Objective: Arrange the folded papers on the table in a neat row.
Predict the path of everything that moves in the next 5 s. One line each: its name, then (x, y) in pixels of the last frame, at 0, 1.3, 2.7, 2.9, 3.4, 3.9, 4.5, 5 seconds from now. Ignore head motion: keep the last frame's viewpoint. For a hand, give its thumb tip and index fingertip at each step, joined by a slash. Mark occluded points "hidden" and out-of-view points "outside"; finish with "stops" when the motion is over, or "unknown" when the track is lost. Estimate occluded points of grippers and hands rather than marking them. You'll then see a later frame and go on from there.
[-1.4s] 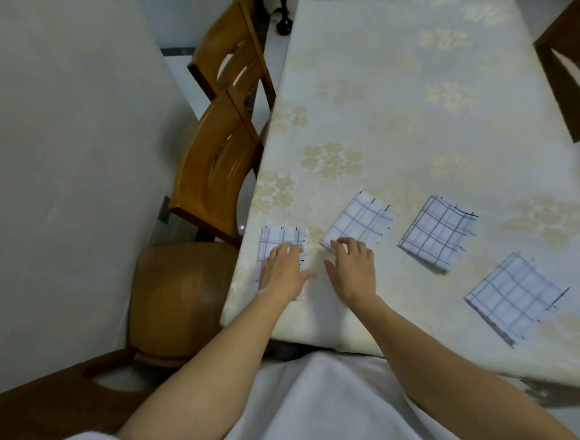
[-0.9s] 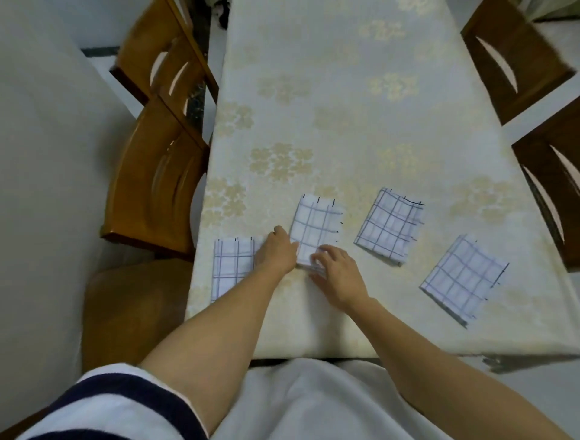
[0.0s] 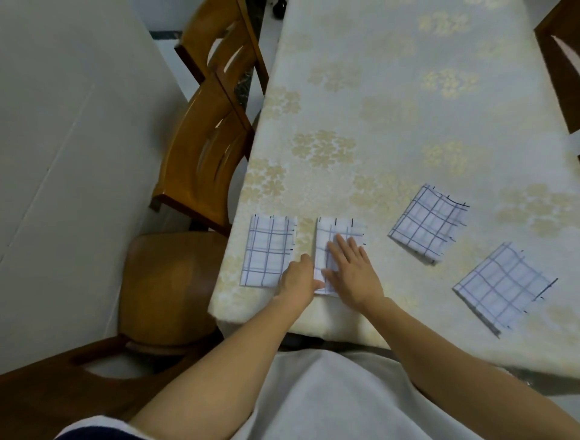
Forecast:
folded white paper with dark grid: (430, 223) (430, 223) (430, 223) (430, 223) (430, 223) (421, 231) (408, 257) (399, 260)
left hand: (320, 281)/(309, 266) (312, 265)/(320, 250) (309, 294)/(326, 222) (317, 283)/(332, 221) (401, 240)/(393, 217) (402, 248)/(389, 247) (391, 284)/(377, 276) (380, 284)/(374, 283)
right hand: (325, 266)/(332, 240) (325, 264)/(335, 235) (333, 295)/(343, 227) (329, 283)/(353, 228) (413, 263)/(415, 237) (421, 248)/(425, 219) (414, 289)/(406, 239) (400, 292)/(395, 241)

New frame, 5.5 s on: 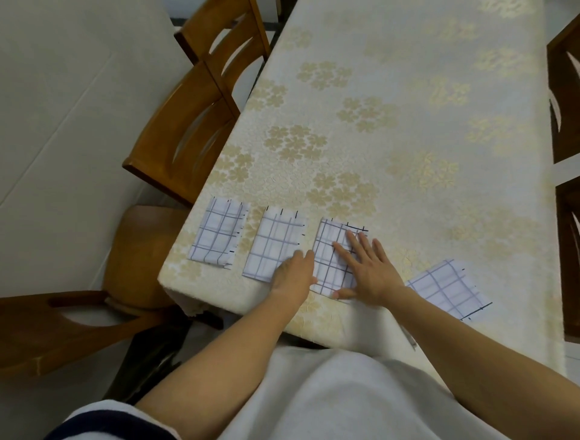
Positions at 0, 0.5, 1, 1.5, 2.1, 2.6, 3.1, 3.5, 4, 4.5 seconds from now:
folded white checked paper: (440, 298) (440, 298) (440, 298) (440, 298) (424, 291) (406, 274) (404, 279) stops
left hand: (314, 275)/(308, 260) (315, 290)/(327, 228) (315, 288)/(332, 217) (399, 266)/(396, 236) (410, 280)/(392, 279) (380, 282)/(374, 272) (377, 292)/(375, 274) (380, 296)/(381, 277) (383, 297)/(393, 251) (370, 300)/(393, 242)
right hand: (331, 292)/(338, 240) (332, 293)/(341, 237) (332, 297)/(342, 234) (411, 272)/(428, 251) (409, 313)/(448, 277) (392, 307)/(406, 269) (401, 306)/(404, 273) (403, 308)/(410, 275) (400, 282)/(403, 257) (394, 297)/(402, 254)

